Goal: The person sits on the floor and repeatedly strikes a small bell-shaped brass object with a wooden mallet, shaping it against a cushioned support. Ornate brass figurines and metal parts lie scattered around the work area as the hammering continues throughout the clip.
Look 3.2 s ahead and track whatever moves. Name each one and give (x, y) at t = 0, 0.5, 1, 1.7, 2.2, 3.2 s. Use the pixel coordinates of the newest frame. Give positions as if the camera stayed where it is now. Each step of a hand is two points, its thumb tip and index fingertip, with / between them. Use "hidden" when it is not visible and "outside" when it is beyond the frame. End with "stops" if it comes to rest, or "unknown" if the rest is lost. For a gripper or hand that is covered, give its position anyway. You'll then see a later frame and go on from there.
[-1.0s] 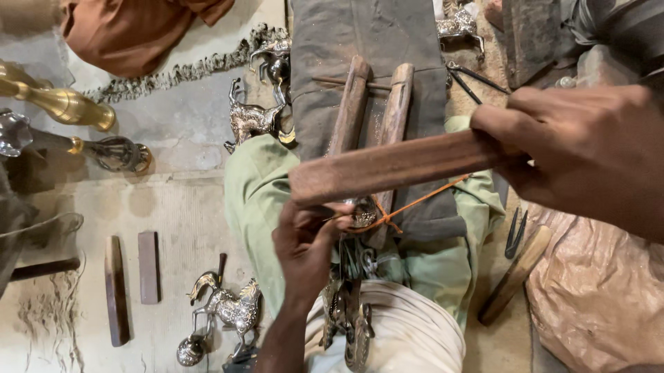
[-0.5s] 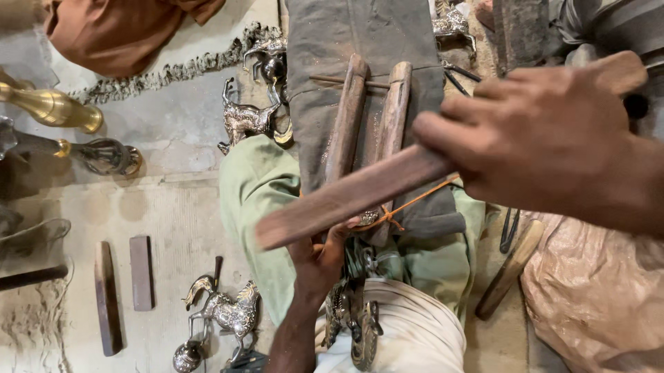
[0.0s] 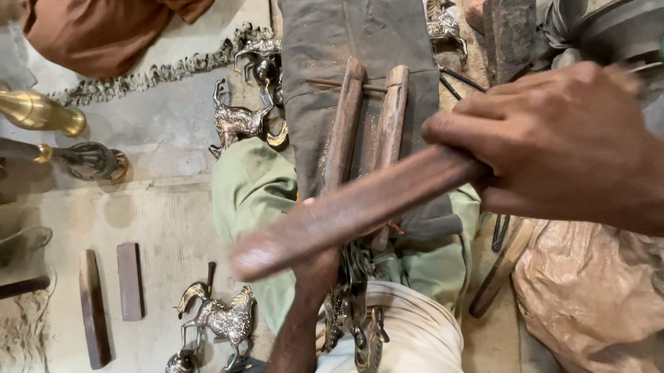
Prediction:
long flat wooden mallet: (434, 171) (342, 147) (412, 144) (388, 162) (378, 179) (365, 125)
left hand: (335, 227)/(328, 209) (342, 221)/(314, 198) (342, 222)/(320, 199) (345, 220)/(325, 197) (340, 228)/(326, 210) (341, 222)/(312, 198)
right hand: (463, 172)/(442, 135) (403, 167)/(375, 148) (418, 138)/(414, 131) (412, 150)/(394, 135) (415, 160)/(407, 149) (413, 120)/(398, 81)

